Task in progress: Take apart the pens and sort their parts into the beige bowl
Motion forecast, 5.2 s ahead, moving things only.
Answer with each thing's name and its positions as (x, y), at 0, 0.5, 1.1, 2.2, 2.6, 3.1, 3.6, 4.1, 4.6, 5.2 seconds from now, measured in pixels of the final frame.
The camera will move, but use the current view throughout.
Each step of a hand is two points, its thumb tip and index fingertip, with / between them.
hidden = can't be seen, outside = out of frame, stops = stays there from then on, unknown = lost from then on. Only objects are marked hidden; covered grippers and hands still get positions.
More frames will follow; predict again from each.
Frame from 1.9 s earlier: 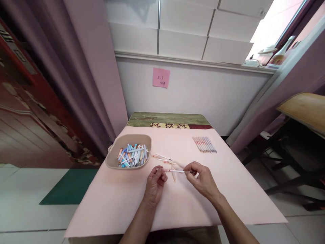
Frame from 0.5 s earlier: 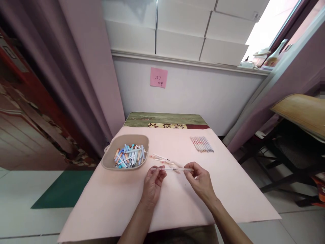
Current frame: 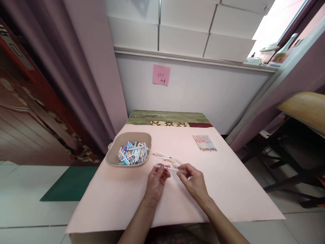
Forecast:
pink patterned pen: (167, 168) (167, 169) (168, 169) (168, 170) (169, 172) (171, 172) (195, 139) (195, 142) stops
white pen refill: (164, 155) (164, 155) (164, 155) (164, 155) (164, 155) (164, 155) (164, 155) (164, 155) (161, 154) (179, 163)
left hand: (164, 167)/(163, 166) (165, 168)/(165, 167) (166, 168)/(166, 168) (167, 169)/(166, 168) (166, 169)/(166, 167) (170, 170)/(169, 165) (171, 169)/(169, 166) (170, 169)/(169, 166) (161, 167)/(163, 165) (164, 168)/(164, 166)
right hand: (179, 173)/(179, 171) (179, 173)/(179, 172) (178, 174)/(180, 170) (179, 175)/(182, 179) (179, 178)/(181, 175) (182, 181)/(182, 181) (198, 144)/(199, 146) (191, 144)/(192, 146) (169, 156)/(168, 156) (183, 165)/(182, 168)

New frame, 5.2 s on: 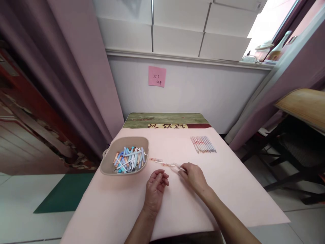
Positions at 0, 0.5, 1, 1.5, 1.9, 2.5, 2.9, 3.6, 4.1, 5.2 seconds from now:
pink patterned pen: (167, 165) (167, 165) (167, 165) (167, 165) (165, 165) (165, 178) (152, 182) (150, 185) (158, 189) (149, 186)
white pen refill: (179, 168) (178, 172) (170, 165) (165, 166) (167, 170) (175, 196) (172, 180) (169, 188) (171, 190) (161, 184)
left hand: (162, 175)/(163, 172) (167, 177)/(166, 175) (165, 176)/(165, 175) (164, 176)/(165, 175) (163, 175)/(165, 175) (167, 178)/(169, 184) (147, 178)/(150, 180) (154, 181)/(156, 184) (160, 183)/(160, 187) (147, 182)/(151, 183)
right hand: (183, 170)/(182, 174) (182, 174)/(182, 175) (172, 165)/(172, 166) (168, 164)/(165, 163) (167, 164)/(168, 164) (172, 179)/(166, 182) (182, 187)/(179, 184) (183, 192)/(179, 192) (182, 193)/(178, 193) (180, 175)/(180, 176)

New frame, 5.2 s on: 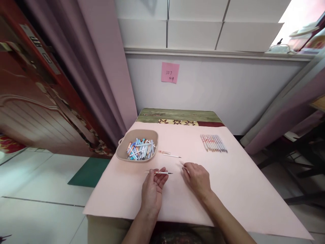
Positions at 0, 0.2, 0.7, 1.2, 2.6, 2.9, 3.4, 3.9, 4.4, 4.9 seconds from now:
pink patterned pen: (155, 172) (151, 169) (152, 171) (156, 172) (165, 174) (165, 174) (165, 174) (165, 174) (169, 172) (185, 153)
translucent pen front barrel: (183, 167) (183, 174) (181, 176) (180, 178) (179, 180) (179, 180) (181, 180) (179, 180) (182, 180) hidden
left hand: (154, 170)/(158, 171) (152, 167)/(155, 168) (155, 168)/(157, 170) (158, 169)/(160, 171) (164, 170)/(165, 173) (164, 170)/(165, 173) (164, 171)/(165, 173) (165, 171)/(166, 173) (168, 167)/(169, 170) (175, 164)/(173, 162)
right hand: (185, 168)/(185, 169) (186, 177)/(185, 174) (181, 179)/(178, 175) (179, 179)/(177, 176) (182, 179)/(182, 184) (182, 179)/(181, 184) (179, 182)/(182, 178) (180, 182)/(182, 184) (181, 178)/(182, 180) (196, 161)/(195, 163)

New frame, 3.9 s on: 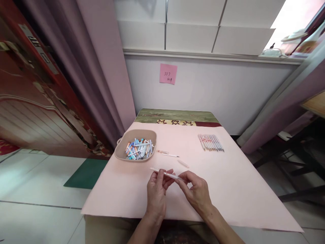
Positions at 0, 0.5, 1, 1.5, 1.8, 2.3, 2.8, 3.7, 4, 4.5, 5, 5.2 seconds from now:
pink patterned pen: (164, 173) (167, 171) (183, 153) (199, 138) (198, 142) stops
pink patterned pen: (162, 151) (162, 151) (162, 151) (162, 151) (162, 151) (165, 147) (164, 163) (154, 150) (151, 148) (157, 155) (151, 149) (151, 148)
white pen refill: (171, 155) (171, 155) (171, 155) (171, 155) (171, 155) (171, 155) (167, 153) (168, 154) (167, 154) (166, 157) (162, 152) (162, 151)
translucent pen front barrel: (183, 163) (183, 163) (183, 163) (183, 163) (183, 163) (183, 163) (183, 163) (183, 163) (183, 163) (183, 163) (182, 153) (181, 152)
left hand: (164, 170)/(165, 172) (167, 166)/(168, 169) (174, 162)/(171, 161) (172, 168)/(170, 169) (170, 169)/(170, 171) (164, 158)/(163, 160) (166, 167)/(167, 163) (152, 148)/(154, 147) (157, 147)/(154, 148) (160, 155)/(162, 155) (153, 146)/(154, 146) (153, 145)/(154, 146)
right hand: (178, 180)/(180, 182) (179, 177)/(180, 179) (194, 161)/(193, 162) (203, 143)/(205, 146) (176, 146)/(176, 148) (170, 150)/(171, 149) (170, 159)/(170, 159) (175, 154)/(175, 157) (176, 154)/(174, 155) (187, 149)/(188, 151) (182, 153)/(182, 152) (182, 153)/(180, 152)

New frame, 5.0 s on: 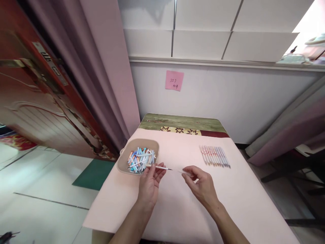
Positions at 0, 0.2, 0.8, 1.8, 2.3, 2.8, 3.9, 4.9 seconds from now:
pink patterned pen: (153, 166) (153, 165) (155, 166) (166, 171) (164, 172) (166, 172) (172, 172) (175, 176)
translucent pen front barrel: (185, 173) (184, 173) (185, 175) (181, 177) (179, 177) (179, 176) (185, 180) (186, 184)
left hand: (156, 164)/(157, 164) (156, 163)/(156, 164) (160, 164)/(160, 165) (164, 167)/(163, 169) (162, 167)/(162, 169) (165, 167)/(164, 169) (172, 167)/(171, 169) (175, 170)/(175, 173)
right hand: (185, 175)/(185, 173) (185, 176)/(183, 174) (185, 177)/(183, 175) (179, 177)/(180, 176) (177, 178)/(179, 180) (177, 178)/(177, 176) (183, 180)/(185, 177) (185, 185)/(185, 184)

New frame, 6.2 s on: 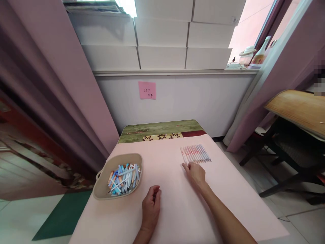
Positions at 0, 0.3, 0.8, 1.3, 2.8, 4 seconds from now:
beige bowl of pen parts: (118, 176) (118, 176) (115, 180) (119, 180) (141, 193) (146, 200)
left hand: (162, 191)/(161, 188) (160, 204)/(162, 199) (104, 206)/(107, 199) (121, 201)/(127, 202) (133, 201)/(140, 193) (131, 194)/(134, 196)
right hand: (185, 164)/(189, 171) (184, 182)/(189, 192) (182, 164)/(186, 166) (184, 161)/(187, 161) (152, 181)/(154, 182) (160, 186)/(158, 181)

